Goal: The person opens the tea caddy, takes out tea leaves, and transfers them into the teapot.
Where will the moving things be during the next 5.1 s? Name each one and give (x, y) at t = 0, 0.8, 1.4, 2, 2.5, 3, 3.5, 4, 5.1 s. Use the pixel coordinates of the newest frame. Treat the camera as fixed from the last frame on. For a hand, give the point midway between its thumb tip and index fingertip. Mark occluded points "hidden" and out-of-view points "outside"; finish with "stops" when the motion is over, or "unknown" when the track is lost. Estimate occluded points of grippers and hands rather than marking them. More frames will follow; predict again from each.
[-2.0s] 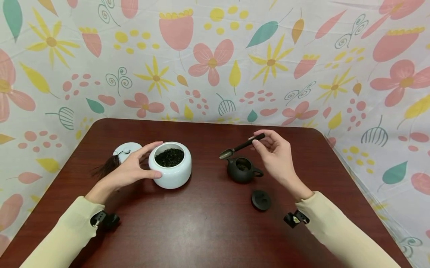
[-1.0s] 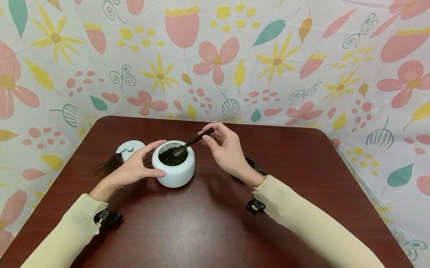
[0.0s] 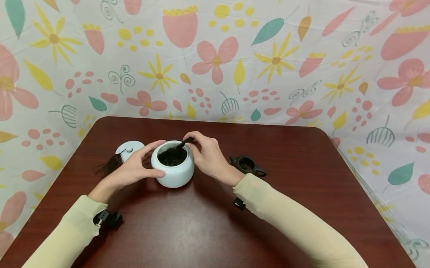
dark long-handled tea scoop: (182, 144) (178, 145) (178, 145) (177, 147) (184, 147) (186, 148) (189, 147) (191, 144) (199, 141)
scoopful of dark green tea leaves: hidden hidden hidden hidden hidden (172, 160) (173, 158) (174, 155) (181, 149)
right hand: (192, 142) (186, 142) (185, 143) (182, 147) (188, 145) (198, 141) (204, 138) (206, 135) (220, 132)

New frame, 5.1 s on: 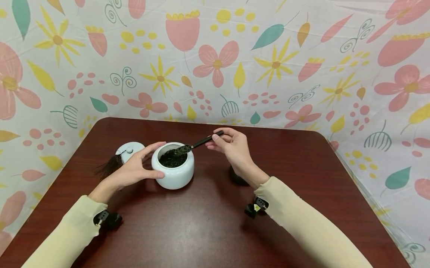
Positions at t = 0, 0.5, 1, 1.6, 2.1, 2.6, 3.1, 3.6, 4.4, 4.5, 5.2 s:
dark long-handled tea scoop: (200, 143) (222, 142) (248, 147) (268, 156) (271, 158) (272, 157) (272, 157) (269, 158) (265, 160) (265, 160) (269, 160)
scoopful of dark green tea leaves: (182, 150) (205, 148) (233, 151) (251, 159) (254, 162) (255, 161) (255, 160) (248, 164) hidden hidden hidden
right hand: (220, 134) (242, 134) (269, 141) (288, 151) (292, 153) (292, 153) (291, 152) (288, 153) (282, 159) (282, 160) (287, 163)

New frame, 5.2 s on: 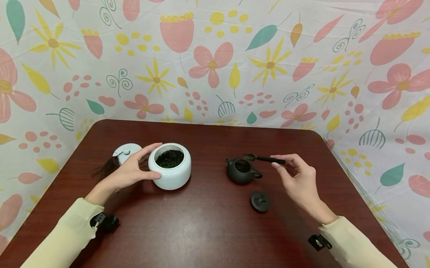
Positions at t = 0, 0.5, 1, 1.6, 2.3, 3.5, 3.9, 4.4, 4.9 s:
dark long-handled tea scoop: (265, 159) (279, 162) (289, 165) (290, 165) (289, 176) (292, 174) (293, 175) (298, 173) (298, 173)
right hand: (282, 161) (295, 165) (305, 164) (306, 173) (309, 181) (307, 185) (306, 185) (308, 182) (305, 181)

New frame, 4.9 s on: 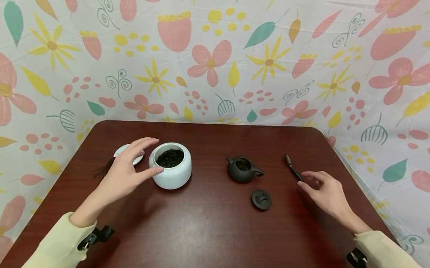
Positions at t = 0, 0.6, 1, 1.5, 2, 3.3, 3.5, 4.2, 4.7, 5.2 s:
small dark teapot lid: (261, 199) (261, 199) (261, 199) (261, 199) (260, 199) (253, 167) (248, 165) (245, 164) stops
left hand: (168, 156) (216, 185) (230, 186) (238, 169) (242, 164) stops
right hand: (306, 179) (283, 187) (273, 193) (269, 198) (267, 200) (259, 164) (255, 162) (251, 162) stops

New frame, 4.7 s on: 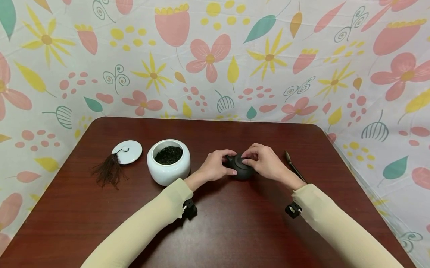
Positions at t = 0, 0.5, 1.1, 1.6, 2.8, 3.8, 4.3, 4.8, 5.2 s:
right hand: (249, 161) (249, 161) (252, 159) (249, 156) (199, 158) (187, 156) (184, 158) stops

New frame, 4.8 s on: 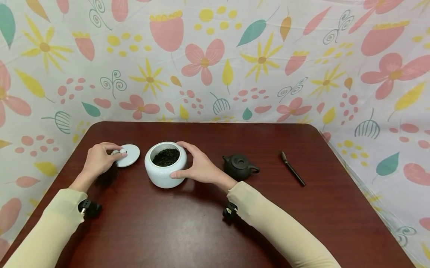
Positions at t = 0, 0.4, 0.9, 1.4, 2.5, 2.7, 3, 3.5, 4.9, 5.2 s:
white tea caddy lid with tassel: (126, 155) (125, 149) (138, 149) (155, 152) (166, 151) stops
left hand: (131, 151) (131, 146) (144, 145) (162, 148) (173, 147) (174, 148) (173, 148) (174, 148) stops

